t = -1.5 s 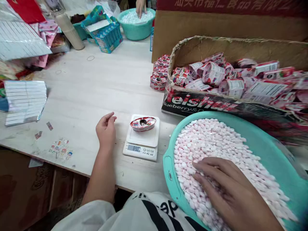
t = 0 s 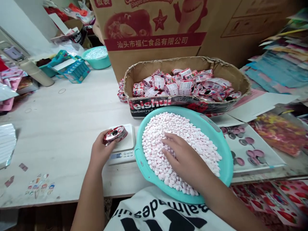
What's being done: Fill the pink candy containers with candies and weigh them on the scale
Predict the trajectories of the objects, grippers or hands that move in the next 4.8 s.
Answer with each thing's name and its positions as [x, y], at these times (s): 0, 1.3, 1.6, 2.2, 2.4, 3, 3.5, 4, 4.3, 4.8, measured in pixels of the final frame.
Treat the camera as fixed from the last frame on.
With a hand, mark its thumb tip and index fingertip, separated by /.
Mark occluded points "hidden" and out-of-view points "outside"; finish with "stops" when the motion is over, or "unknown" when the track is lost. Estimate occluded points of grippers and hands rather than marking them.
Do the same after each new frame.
left hand: [119, 139]/[112, 130] [86, 134]/[90, 135] [85, 135]/[88, 136] [90, 136]/[81, 136] [93, 135]/[83, 135] [94, 136]/[78, 135] [95, 136]/[73, 134] [96, 136]/[79, 133] [95, 136]/[82, 133] [94, 136]/[82, 132]
right hand: [164, 148]/[159, 140] [166, 151]/[165, 150] [153, 133]/[152, 133] [148, 131]/[149, 131] [123, 130]/[123, 134] [111, 135]/[108, 140] [137, 132]/[129, 134] [178, 153]/[175, 145] [178, 147]/[177, 146] [176, 143]/[175, 140]

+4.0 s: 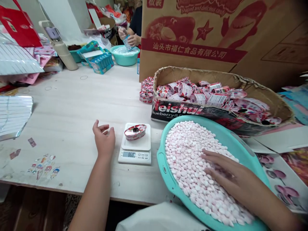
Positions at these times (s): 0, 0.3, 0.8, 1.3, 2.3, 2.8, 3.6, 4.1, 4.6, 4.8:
pink oval candy container: [135, 132] [135, 132] [135, 132] [135, 132] [135, 132] [135, 132] [142, 102] hidden hidden hidden
pink oval candy container: hidden hidden hidden hidden hidden hidden hidden hidden [203, 80] [210, 119]
left hand: [114, 129]/[98, 120] [112, 128]/[101, 121] [112, 128]/[101, 121] [111, 129]/[103, 123] [112, 129]/[105, 124] [111, 128]/[107, 124] [146, 105]/[145, 97] [189, 77]/[189, 68] [201, 89]/[194, 84] [230, 131]/[209, 115]
right hand: [207, 169]/[201, 159] [210, 163]/[206, 161] [212, 158]/[210, 154] [145, 128]/[144, 128] [173, 125]/[172, 128] [217, 170]/[216, 167] [222, 161]/[216, 159] [217, 169]/[210, 151] [221, 203]/[206, 157] [219, 157]/[210, 133]

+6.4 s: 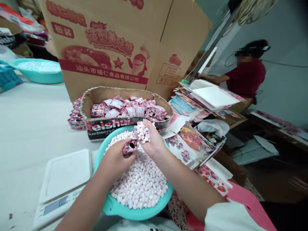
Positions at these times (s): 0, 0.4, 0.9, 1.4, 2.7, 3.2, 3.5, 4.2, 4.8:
pink oval candy container: [129, 148] [128, 149] [128, 149] [126, 148] [127, 148] [131, 148] [131, 147] [69, 153] [68, 159]
handful of pale pink candies: [142, 132] [138, 134] [139, 136] [132, 143] hidden hidden hidden hidden hidden
left hand: [132, 152]/[135, 143] [131, 153]/[134, 147] [131, 153]/[134, 146] [131, 154]/[132, 137] [130, 152]/[129, 145] [136, 152]/[133, 143] [134, 152]/[134, 139] [77, 156]/[43, 136] [104, 108]/[107, 103]
right hand: [142, 121]/[143, 121] [140, 120]/[143, 123] [149, 119]/[143, 128] [150, 121]/[141, 132] [133, 161]/[129, 152] [146, 148]/[145, 154] [140, 154]/[136, 144] [149, 144]/[145, 142] [135, 160]/[134, 145]

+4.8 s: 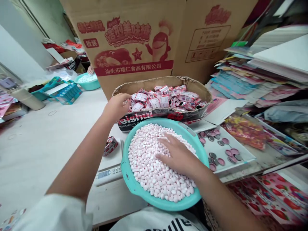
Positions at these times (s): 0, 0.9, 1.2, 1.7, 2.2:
pink oval candy container: hidden [117, 106] [141, 141] [142, 139] [146, 140]
left hand: [126, 104]/[129, 99] [121, 108]/[118, 100] [143, 145]/[132, 137] [145, 146]/[141, 132] [149, 145]/[149, 128]
right hand: [157, 153]/[158, 139] [160, 179]/[154, 146] [160, 171]/[156, 152] [154, 160]/[156, 142] [155, 158]/[158, 144]

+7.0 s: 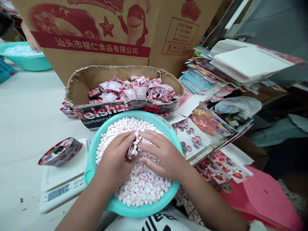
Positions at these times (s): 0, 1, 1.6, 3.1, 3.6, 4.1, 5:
pink oval candy container: [132, 148] [135, 146] [137, 146] [73, 144] [102, 137] [54, 151] [44, 161]
left hand: [132, 151]/[139, 133] [135, 148]/[138, 133] [138, 153]/[138, 133] [66, 153]/[73, 136] [93, 144]/[103, 132] [56, 157]/[49, 143] [51, 171]/[31, 151]
right hand: [143, 159]/[137, 148] [145, 152]/[144, 147] [145, 151]/[145, 134] [144, 146]/[143, 146] [146, 145]/[144, 145] [146, 145]/[144, 146] [138, 156]/[138, 146]

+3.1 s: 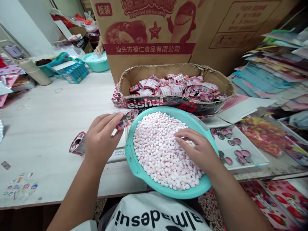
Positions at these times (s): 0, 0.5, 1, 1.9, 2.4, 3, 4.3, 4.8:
pink oval candy container: [126, 119] [143, 120] [112, 123] [104, 130] [104, 130] [104, 130] [107, 127] [109, 129]
left hand: [120, 125]/[127, 114] [136, 123]/[145, 116] [112, 128]/[109, 118] [106, 137]/[97, 121] [99, 138]/[87, 120] [102, 136]/[89, 121] [111, 131]/[102, 119] [99, 134]/[84, 118]
right hand: [176, 137]/[174, 137] [178, 137]/[176, 137] [178, 137]/[175, 137] [166, 147]/[167, 138] [169, 143]/[171, 141] [169, 141]/[172, 141] [171, 141]/[169, 143] [170, 140]/[173, 140]

